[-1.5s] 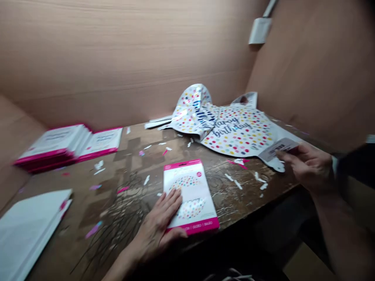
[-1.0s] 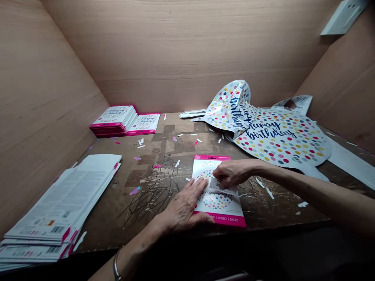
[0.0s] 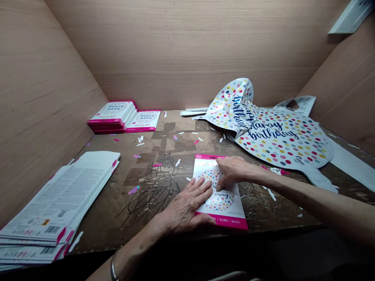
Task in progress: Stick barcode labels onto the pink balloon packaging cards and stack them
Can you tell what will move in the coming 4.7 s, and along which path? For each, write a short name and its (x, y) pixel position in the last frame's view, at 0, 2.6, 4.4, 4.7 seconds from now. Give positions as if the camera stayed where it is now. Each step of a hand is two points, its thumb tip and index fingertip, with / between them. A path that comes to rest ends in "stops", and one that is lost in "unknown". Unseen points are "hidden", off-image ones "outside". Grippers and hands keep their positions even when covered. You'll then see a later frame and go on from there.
left hand: (214, 225)/(215, 190) (192, 198)/(189, 205) unknown
right hand: (218, 191)/(222, 174) (237, 178)/(232, 167) (319, 161)/(314, 156) outside

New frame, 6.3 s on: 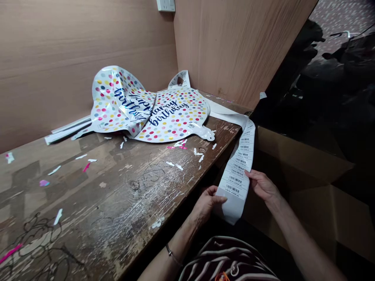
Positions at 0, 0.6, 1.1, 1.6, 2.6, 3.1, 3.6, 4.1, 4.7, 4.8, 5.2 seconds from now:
long strip of barcode labels: (239, 170) (236, 173) (246, 163) (242, 168) (253, 159) (232, 126) (173, 101) (171, 153) (152, 152) stops
left hand: (227, 200)/(223, 196) (225, 203)/(224, 196) (228, 194)/(217, 180) (244, 183)/(247, 179) (250, 179)/(256, 177) (222, 175)/(230, 168) (140, 81)/(159, 89) (164, 176)/(175, 166) (123, 170)/(129, 164) (126, 165)/(136, 161) (137, 149)/(141, 145)
right hand: (244, 172)/(240, 169) (242, 173)/(238, 171) (253, 168)/(252, 166) (239, 179)/(233, 173) (257, 113)/(235, 126) unknown

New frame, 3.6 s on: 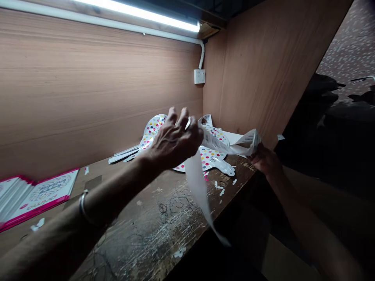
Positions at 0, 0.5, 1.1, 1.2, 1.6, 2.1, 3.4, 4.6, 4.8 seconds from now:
long strip of barcode labels: (208, 144) (206, 180) (189, 177) (187, 178) (188, 179) (197, 174) (213, 175) (198, 176) (189, 173)
left hand: (196, 139)/(202, 139) (197, 199)/(206, 191) (171, 188)/(173, 185) (174, 185)/(178, 183) (182, 174)/(182, 171) (199, 173)/(198, 177) (200, 173)/(201, 172) (183, 168)/(185, 167) (166, 167)/(168, 164)

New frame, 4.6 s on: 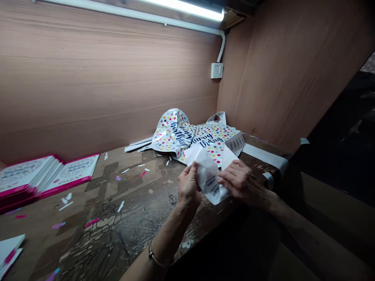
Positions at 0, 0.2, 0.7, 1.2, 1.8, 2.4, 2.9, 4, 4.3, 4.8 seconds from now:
long strip of barcode labels: (211, 172) (202, 167) (198, 169) (195, 177) (189, 171) (162, 174) (198, 166) (204, 177) stops
left hand: (196, 162)/(198, 161) (179, 159)/(182, 156) (174, 176)/(177, 174) (173, 198)/(175, 195) (180, 211)/(176, 199) (148, 162)/(153, 166) (179, 165)/(191, 168) unknown
right hand: (220, 181)/(219, 180) (215, 185)/(216, 185) (217, 197)/(216, 171) (209, 188)/(212, 169) (197, 173)/(202, 177) (184, 180)/(181, 184) (199, 170)/(197, 170) (201, 185)/(201, 187) (203, 186)/(205, 191) (210, 201)/(204, 202)

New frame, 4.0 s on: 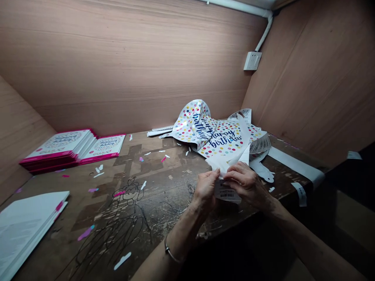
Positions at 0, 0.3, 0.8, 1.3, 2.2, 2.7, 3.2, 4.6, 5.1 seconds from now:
long strip of barcode labels: (230, 172) (230, 171) (229, 171) (228, 168) (231, 172) (227, 164) (232, 165) (226, 165) (228, 167)
white barcode label: hidden hidden hidden hidden hidden hidden hidden (271, 208) (283, 208)
right hand: (225, 180)/(225, 181) (227, 180)/(228, 186) (235, 197)/(227, 197) (286, 189)/(293, 197) (265, 185)/(263, 179) (230, 183)/(226, 182) (229, 190)/(235, 192) (274, 205)/(273, 210) (274, 193)/(279, 204)

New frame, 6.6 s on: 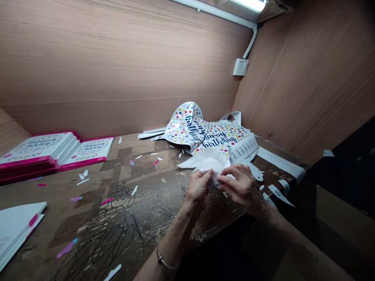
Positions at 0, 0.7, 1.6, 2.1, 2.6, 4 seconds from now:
long strip of barcode labels: (216, 162) (216, 163) (216, 164) (219, 163) (221, 162) (223, 151)
white barcode label: hidden hidden (246, 201) (300, 182) hidden (304, 181)
left hand: (218, 169)/(218, 170) (223, 173)/(223, 178) (211, 166)/(210, 165) (209, 169)/(212, 166) (211, 166)/(212, 164) (221, 141)/(218, 145)
right hand: (222, 184)/(218, 179) (225, 185)/(225, 190) (265, 201)/(262, 204) (293, 172)/(299, 178) unknown

